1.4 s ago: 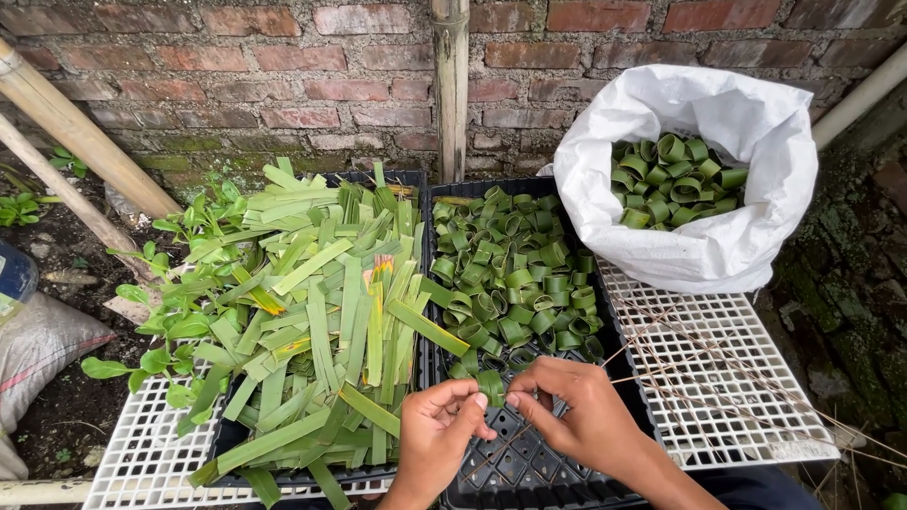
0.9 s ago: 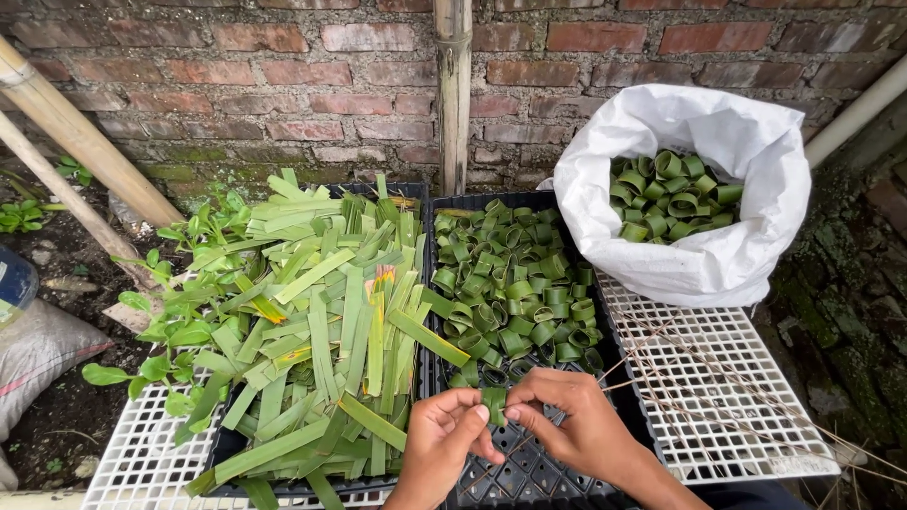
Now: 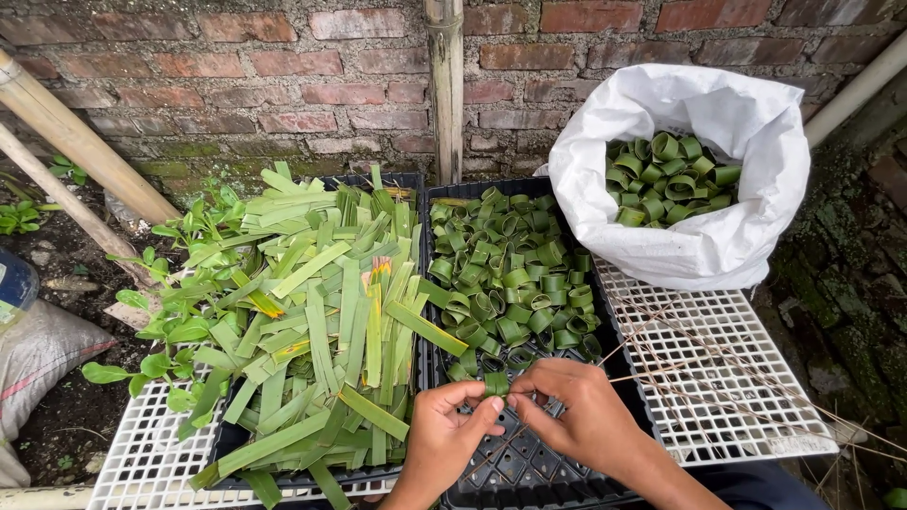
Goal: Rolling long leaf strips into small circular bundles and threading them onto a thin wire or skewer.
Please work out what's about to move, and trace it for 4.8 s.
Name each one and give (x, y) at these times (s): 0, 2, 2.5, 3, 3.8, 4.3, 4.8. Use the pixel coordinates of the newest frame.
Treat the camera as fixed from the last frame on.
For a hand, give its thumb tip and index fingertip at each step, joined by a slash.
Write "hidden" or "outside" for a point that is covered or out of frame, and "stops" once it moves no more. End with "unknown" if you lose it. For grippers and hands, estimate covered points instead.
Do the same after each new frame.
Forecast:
green leaf strip: (349, 300) (349, 300) (337, 290) (374, 298) (474, 343) (495, 349) (509, 351)
left hand: (499, 404)/(496, 391) (372, 328)/(377, 327) (338, 306)/(334, 305) (383, 304)/(378, 309) (468, 334)/(482, 304) (481, 336)/(488, 322) (485, 342)/(505, 338)

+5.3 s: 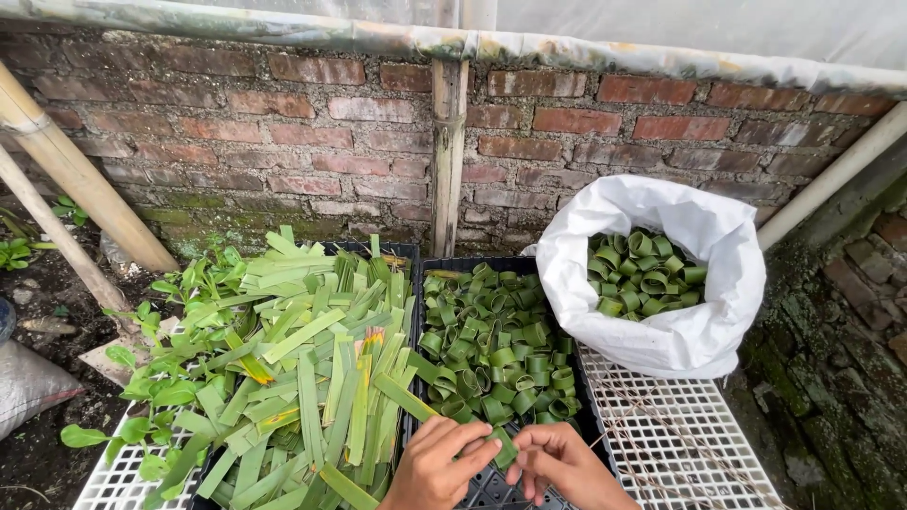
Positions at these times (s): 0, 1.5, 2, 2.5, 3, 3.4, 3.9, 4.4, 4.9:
green leaf strip: (502, 446) (442, 406) (405, 397) (463, 430) (460, 425) (464, 429) (469, 435) (468, 425) (473, 428)
short thin skewer: hidden (430, 508) outside (475, 440) (475, 438) (477, 442) (478, 440) (479, 438) hidden
left hand: (482, 445)/(496, 443) (447, 417)/(449, 412) (417, 403)/(398, 442) (475, 450)/(482, 432) (468, 444)/(476, 445) (467, 442)/(476, 457) (469, 445)/(479, 447) (471, 443)/(472, 426) (473, 448)/(475, 433)
right hand: (511, 452)/(502, 469) (464, 450)/(460, 437) outside (484, 445)/(479, 437) (484, 446)/(482, 443) (485, 449)/(489, 450) (482, 448)/(487, 454) (484, 438)/(483, 436) (480, 442)/(483, 443)

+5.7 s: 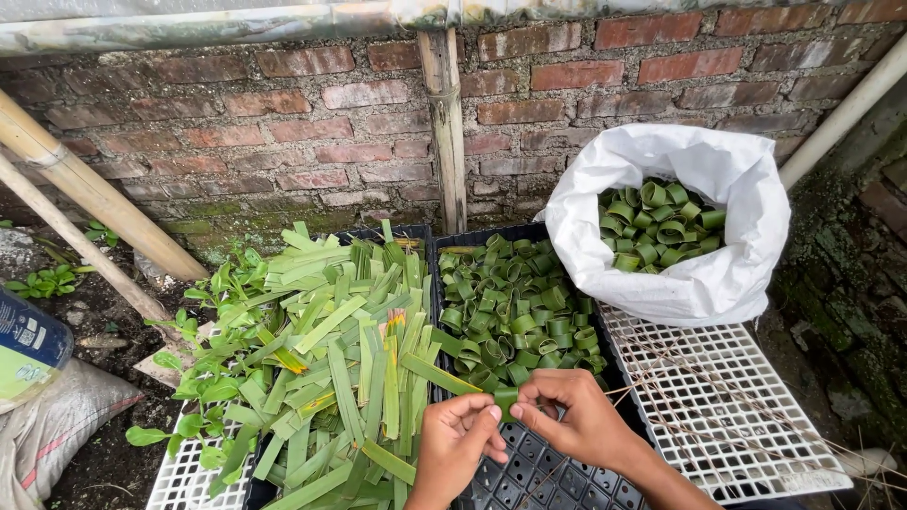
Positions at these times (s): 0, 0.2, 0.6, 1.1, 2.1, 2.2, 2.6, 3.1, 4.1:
green leaf strip: (506, 404) (507, 408) (512, 407) (511, 403) (519, 412) (522, 413) (522, 399) (525, 409) hidden
left hand: (500, 412)/(506, 409) (502, 414)/(511, 418) (507, 415)/(515, 413) (499, 411)/(506, 403) (521, 420)/(529, 422) (522, 418)/(531, 418) (519, 414)/(525, 418) (521, 420)/(521, 418) (375, 400)/(380, 391)
right hand: (510, 409)/(517, 417) (508, 414)/(518, 424) (510, 416)/(510, 420) (524, 409)/(524, 405) (526, 420)/(534, 427) (528, 417)/(534, 422) (534, 408)/(536, 414) (532, 427)/(545, 421) (576, 369)/(554, 358)

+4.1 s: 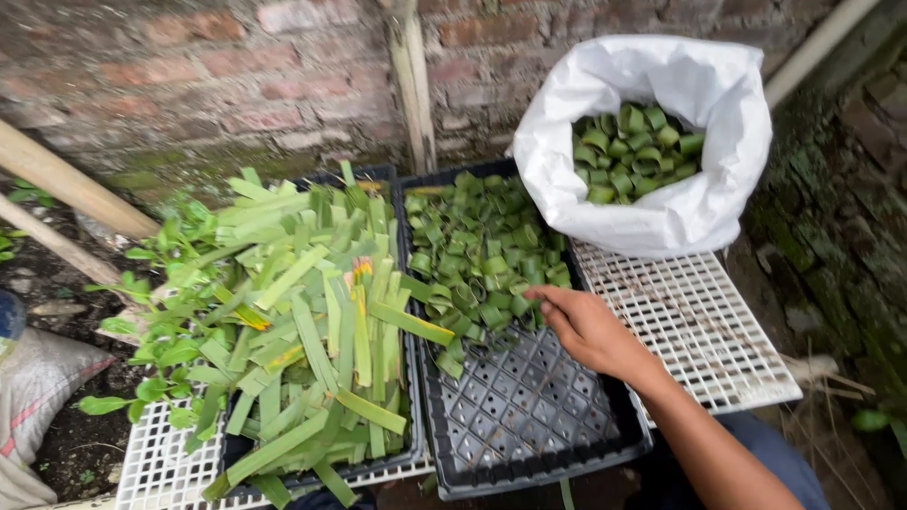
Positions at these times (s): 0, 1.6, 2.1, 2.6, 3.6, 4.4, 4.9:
green leaf strip: hidden hidden (335, 284) (477, 342) (465, 342) (474, 354) (473, 332)
right hand: (549, 309)/(527, 299) (336, 335)/(335, 332) (333, 333)/(334, 333) (472, 347)/(489, 369) (471, 350)/(484, 363) (479, 355)/(472, 369) (477, 345)/(474, 354)

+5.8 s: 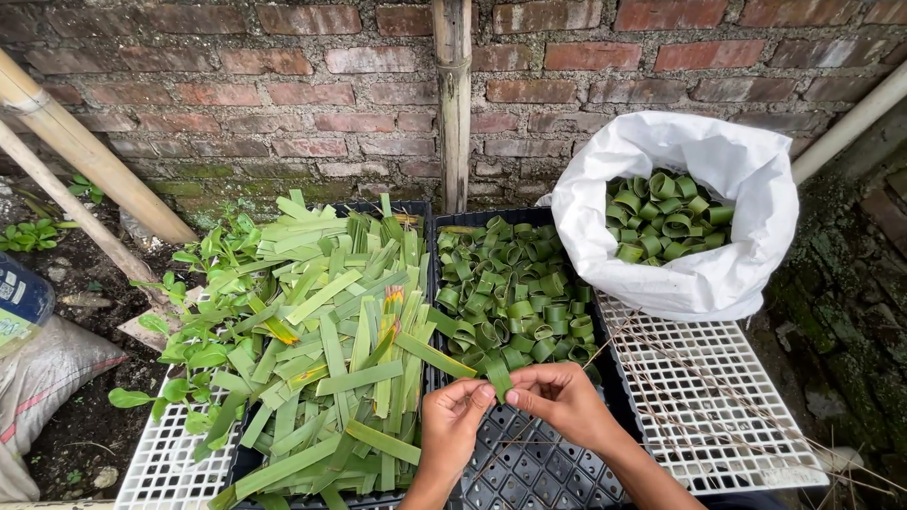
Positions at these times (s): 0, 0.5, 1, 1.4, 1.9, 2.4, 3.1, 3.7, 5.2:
green leaf strip: (497, 374) (499, 378) (465, 364) (479, 369) (496, 381) (500, 385) (510, 397) (506, 386) (510, 393)
short thin skewer: (522, 442) (522, 442) (518, 434) (507, 388) (509, 397) (513, 401) (514, 408) (510, 398) hidden
left hand: (493, 389)/(499, 388) (503, 394)/(502, 381) (466, 376)/(471, 370) (479, 384)/(484, 377) (499, 400)/(498, 384) (507, 403)/(507, 387) (507, 409)/(507, 399) (505, 400)/(506, 389) (505, 403)/(508, 396)
right hand: (507, 400)/(498, 386) (502, 398)/(500, 400) (516, 442)/(514, 426) (517, 420)/(516, 419) (517, 402)/(517, 399) (521, 402)/(522, 408) (521, 408)/(517, 413) (514, 400)/(513, 394) (512, 403)/(517, 411)

